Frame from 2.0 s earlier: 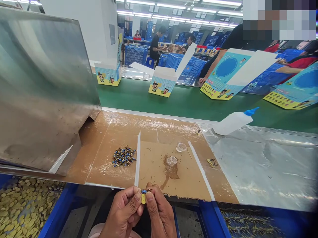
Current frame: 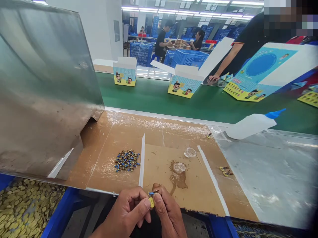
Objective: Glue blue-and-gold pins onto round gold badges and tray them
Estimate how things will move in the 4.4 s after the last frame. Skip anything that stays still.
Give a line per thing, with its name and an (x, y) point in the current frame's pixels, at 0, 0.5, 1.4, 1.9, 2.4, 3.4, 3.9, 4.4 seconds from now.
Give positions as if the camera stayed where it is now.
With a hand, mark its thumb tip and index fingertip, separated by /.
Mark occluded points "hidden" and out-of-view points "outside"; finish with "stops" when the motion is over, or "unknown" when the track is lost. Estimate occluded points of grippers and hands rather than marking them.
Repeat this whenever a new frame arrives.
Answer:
round gold badge: (151, 202) (152, 200) (159, 180) (155, 178) (153, 175) (154, 176) stops
blue-and-gold pin: (152, 194) (153, 192) (207, 175) (212, 177) (217, 179) (200, 173) (199, 183) (194, 188)
left hand: (150, 198)/(148, 211) (151, 195)/(150, 207) (160, 174)/(155, 188) (155, 171)/(152, 187) (154, 170)/(150, 185) (155, 170)/(151, 186) (157, 173)/(153, 186) (158, 173)/(153, 186)
right hand: (157, 195)/(154, 207) (157, 192)/(154, 205) (209, 173)/(219, 192) unknown

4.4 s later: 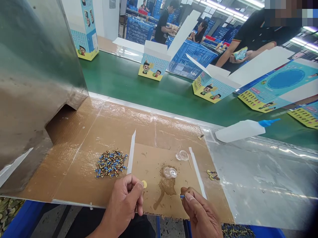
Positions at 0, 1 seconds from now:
round gold badge: (144, 184) (224, 185)
blue-and-gold pin: (183, 196) (257, 210)
left hand: (147, 180)/(139, 194) (217, 178)/(211, 192)
right hand: (187, 192)/(190, 211) (261, 213)/(258, 225)

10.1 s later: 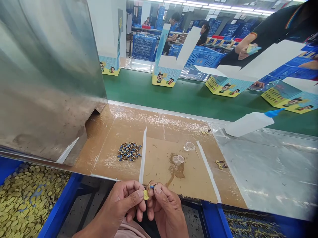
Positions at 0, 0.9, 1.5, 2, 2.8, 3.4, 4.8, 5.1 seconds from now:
blue-and-gold pin: (152, 187) (152, 185) (151, 184) (150, 185) (149, 186) (153, 188) (167, 179) (206, 160)
round gold badge: (146, 195) (142, 184) (143, 184) (143, 189) (145, 188) (149, 193) (148, 184) (158, 173)
left hand: (146, 190)/(145, 202) (142, 179)/(141, 196) (144, 181)/(142, 197) (148, 189)/(145, 200) (146, 185)/(145, 195) (153, 187)/(148, 197) (151, 180)/(149, 186) (161, 167)/(156, 176)
right hand: (155, 186)/(147, 198) (157, 184)/(146, 193) (153, 185)/(144, 193) (152, 186)/(144, 193) (152, 186)/(142, 192) (156, 190)/(150, 204) (172, 181)/(165, 183) (208, 158)/(210, 172)

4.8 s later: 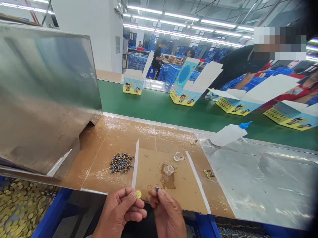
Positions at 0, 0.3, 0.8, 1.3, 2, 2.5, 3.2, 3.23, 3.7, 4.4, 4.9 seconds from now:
blue-and-gold pin: (157, 189) (191, 169) (179, 170) (173, 172) (173, 170) (173, 170) (172, 170) (173, 170) (168, 179) (157, 200) (156, 200)
round gold badge: (138, 194) (148, 183) (152, 183) (154, 185) (154, 184) (154, 184) (154, 183) (154, 183) (152, 182) (150, 196) (151, 197)
left hand: (140, 190)/(139, 198) (151, 177)/(147, 187) (155, 179)/(152, 190) (154, 181)/(153, 192) (152, 182)/(153, 191) (152, 183)/(153, 191) (151, 182)/(152, 190) (151, 182)/(152, 190) (152, 174)/(151, 186) (150, 190)/(147, 207) (153, 192)/(148, 209)
right hand: (161, 191)/(155, 194) (193, 167)/(196, 181) (180, 167)/(190, 180) (175, 167)/(186, 180) stops

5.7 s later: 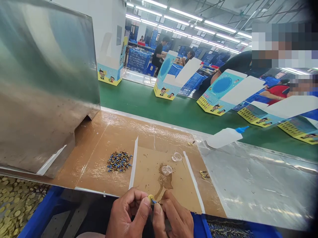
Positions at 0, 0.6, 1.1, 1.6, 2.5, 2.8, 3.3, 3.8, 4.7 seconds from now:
blue-and-gold pin: (155, 202) (152, 202) (151, 202) (149, 196) (145, 197) (144, 198) (144, 198) (144, 199) (145, 204)
round gold badge: (151, 198) (150, 199) (149, 200) (147, 195) (145, 201) (142, 198) (141, 198) (142, 198) (142, 201)
left hand: (152, 196)/(151, 208) (147, 199)/(148, 209) (144, 200)/(147, 209) (143, 197)/(146, 205) (140, 194)/(136, 215) (139, 194)/(133, 211) (137, 194)/(132, 212) (138, 196)/(134, 214) (136, 205)/(144, 215)
right hand: (160, 202)/(157, 217) (159, 204)/(153, 212) (157, 204)/(151, 215) (154, 199)/(150, 209) (150, 190)/(159, 209) (149, 192)/(160, 212) (150, 194)/(159, 213) (150, 195)/(158, 214) (149, 209)/(146, 222)

